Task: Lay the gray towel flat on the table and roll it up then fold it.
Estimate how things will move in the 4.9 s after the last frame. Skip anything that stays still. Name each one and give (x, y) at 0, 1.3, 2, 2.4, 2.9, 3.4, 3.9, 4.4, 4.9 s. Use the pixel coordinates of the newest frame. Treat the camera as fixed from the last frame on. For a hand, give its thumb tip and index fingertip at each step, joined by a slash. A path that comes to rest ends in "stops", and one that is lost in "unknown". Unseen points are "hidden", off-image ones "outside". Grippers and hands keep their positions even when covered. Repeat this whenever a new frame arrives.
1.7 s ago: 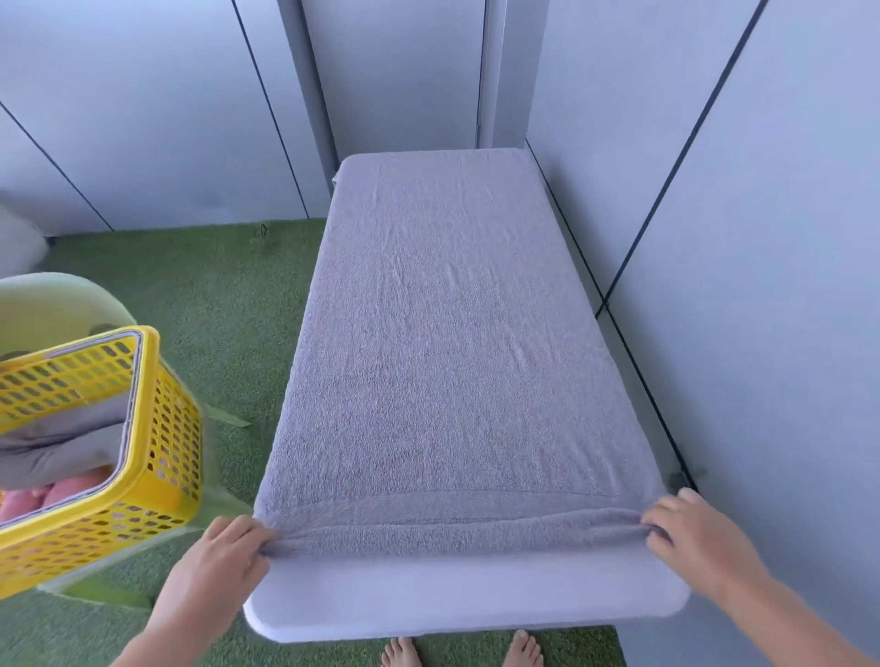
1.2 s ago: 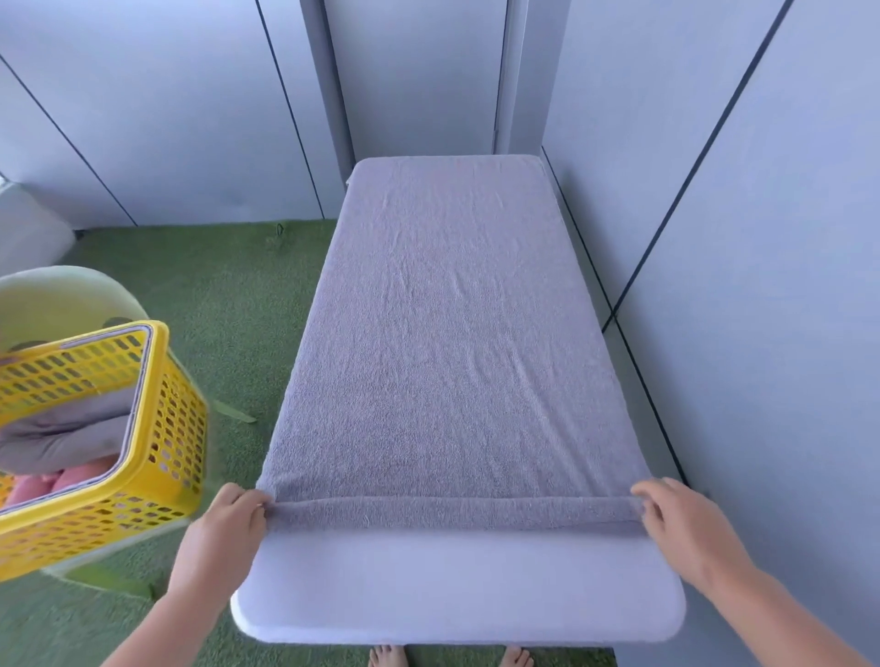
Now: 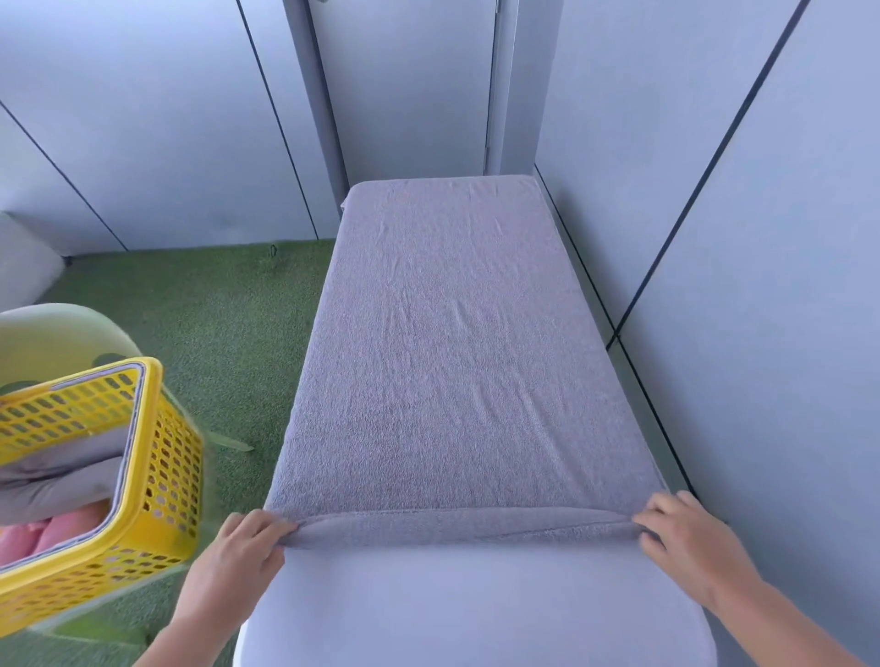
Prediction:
left hand: (278, 552)/(290, 538) (274, 515)/(286, 503) (276, 509)/(285, 508) (283, 522)/(289, 511) (263, 526)/(280, 503) (279, 515)/(284, 521) (284, 523)/(289, 508) (274, 514)/(291, 487) (285, 507)/(288, 514)
right hand: (650, 549)/(643, 546) (653, 519)/(628, 504) (638, 502)/(618, 501) (626, 507)/(622, 512) (642, 505)/(623, 495) (626, 496)/(630, 513) (624, 512)/(613, 506) (632, 503)/(610, 480) (623, 483)/(616, 499)

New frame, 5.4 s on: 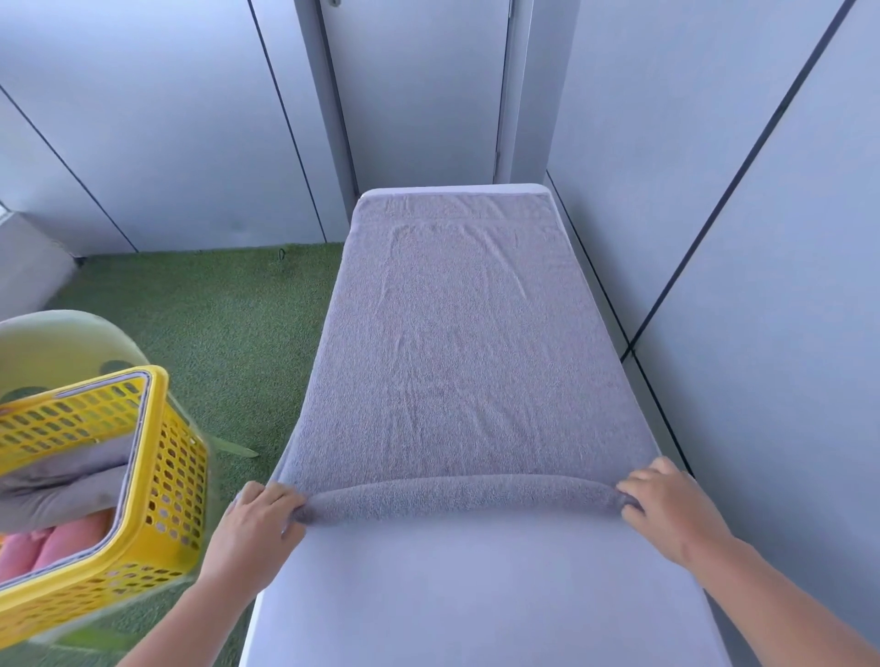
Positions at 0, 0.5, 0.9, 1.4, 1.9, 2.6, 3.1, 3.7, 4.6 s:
gray towel: (463, 358) (462, 361) (462, 366) (463, 366) (462, 369) (463, 370) (462, 376) (461, 373) (460, 387)
left hand: (294, 527)/(300, 515) (288, 510)/(298, 505) (292, 519)/(292, 531) (293, 541)/(303, 514) (286, 514)/(299, 498) (296, 503)/(306, 504) (303, 520)/(297, 521) (302, 529)/(306, 508) (295, 518)/(300, 519)
right hand: (634, 521)/(636, 519) (648, 511)/(620, 494) (631, 503)/(635, 518) (641, 522)/(621, 499) (640, 506)/(617, 498) (633, 489)/(624, 496) (628, 499)/(650, 516) (628, 512)/(623, 510) (626, 499)/(644, 513)

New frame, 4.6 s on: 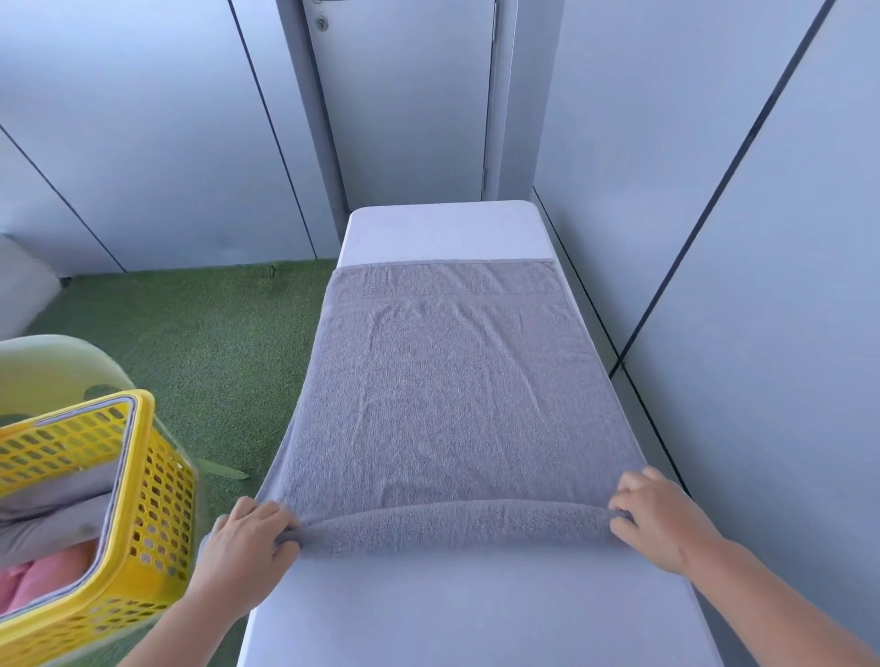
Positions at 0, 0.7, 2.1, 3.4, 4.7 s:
gray towel: (451, 407) (450, 405) (451, 409) (452, 429) (452, 444)
left hand: (285, 547)/(290, 547) (285, 545)/(288, 541) (289, 559)/(299, 529) (278, 551)/(287, 537) (287, 554)/(281, 560)
right hand: (620, 516)/(638, 530) (615, 516)/(626, 529) (611, 516)/(588, 482) (613, 498)/(594, 497) (595, 492)/(607, 502)

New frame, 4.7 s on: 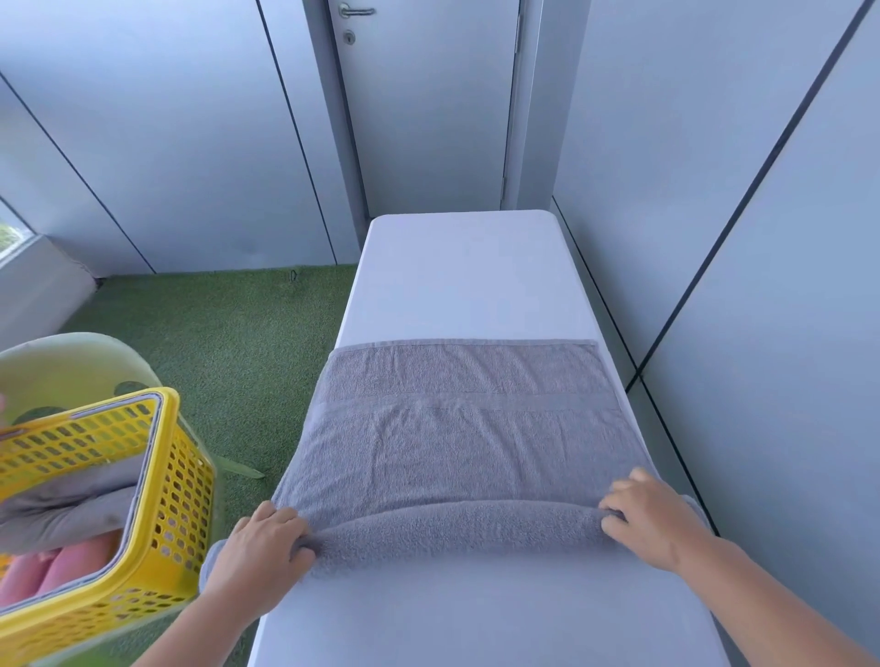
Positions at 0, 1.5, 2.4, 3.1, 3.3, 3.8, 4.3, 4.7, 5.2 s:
gray towel: (465, 451) (465, 461) (465, 488) (466, 495) (465, 492) (465, 494) (465, 500) (466, 522) (464, 516)
left hand: (300, 553)/(295, 559) (303, 556)/(309, 536) (305, 564)/(308, 564) (300, 565)/(311, 534) (298, 549)/(311, 541) (304, 553)/(311, 542) (319, 564)/(323, 531) (299, 549)/(301, 549) (312, 571)/(320, 535)
right hand: (609, 506)/(621, 518) (620, 540)/(621, 534) (626, 556)/(628, 555) (630, 552)/(614, 542) (631, 538)/(624, 533) (621, 543)/(638, 551) (630, 557)/(608, 523) (624, 528)/(612, 533) (618, 559)/(607, 538)

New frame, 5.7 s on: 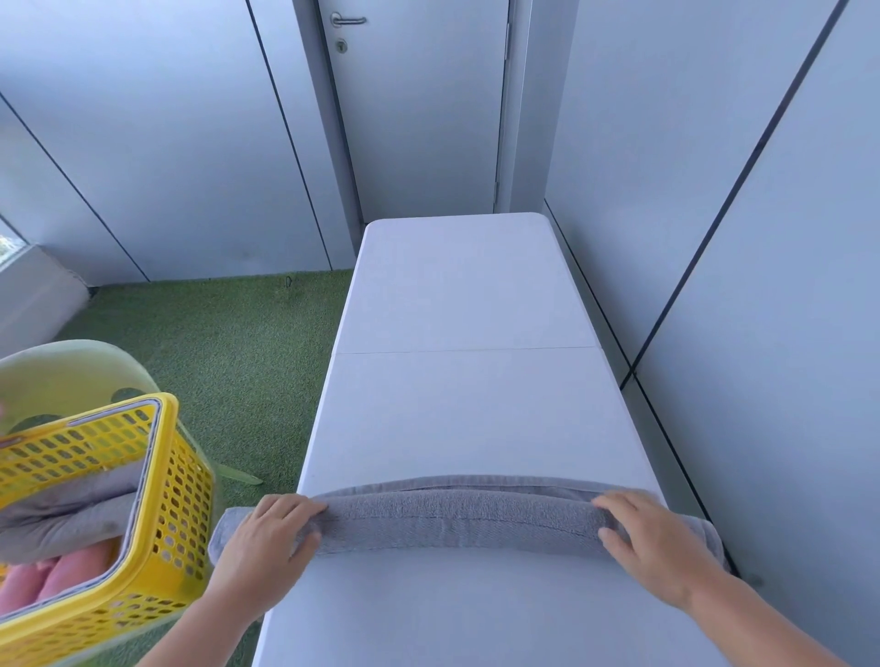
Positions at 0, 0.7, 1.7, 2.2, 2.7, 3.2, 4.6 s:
gray towel: (463, 517) (463, 520) (464, 523) (469, 465) (476, 449) (491, 503) outside
left hand: (316, 535)/(322, 511) (305, 524)/(321, 496) (303, 567)/(318, 510) (328, 483)/(326, 449) (462, 518)/(417, 478) (487, 544)/(495, 482) outside
right hand: (605, 533)/(594, 512) (601, 510)/(596, 493) (621, 528)/(601, 492) (614, 479)/(615, 446) (514, 519)/(550, 473) (539, 553)/(509, 465) (143, 588)/(115, 500)

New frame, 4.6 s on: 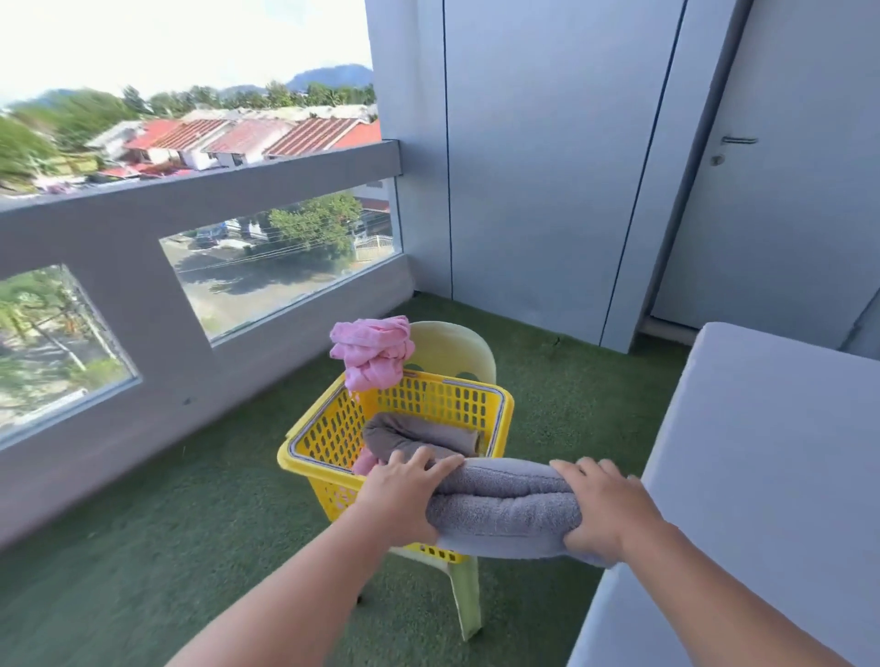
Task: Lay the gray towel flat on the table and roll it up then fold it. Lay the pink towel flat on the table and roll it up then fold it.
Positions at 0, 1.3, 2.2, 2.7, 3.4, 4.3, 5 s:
gray towel: (502, 507) (401, 458) (376, 393) hidden hidden hidden hidden
pink towel: (373, 349) (373, 349) (388, 367) (384, 387) (535, 293) outside (811, 654)
left hand: (437, 537)/(461, 452) (361, 476)/(386, 435) (363, 335)/(365, 298) (371, 349)/(368, 333) (486, 279)/(496, 250) outside outside
right hand: (570, 534)/(553, 456) (429, 495)/(445, 450) (381, 335)/(402, 303) (370, 348)/(379, 320) (478, 276)/(505, 250) outside outside

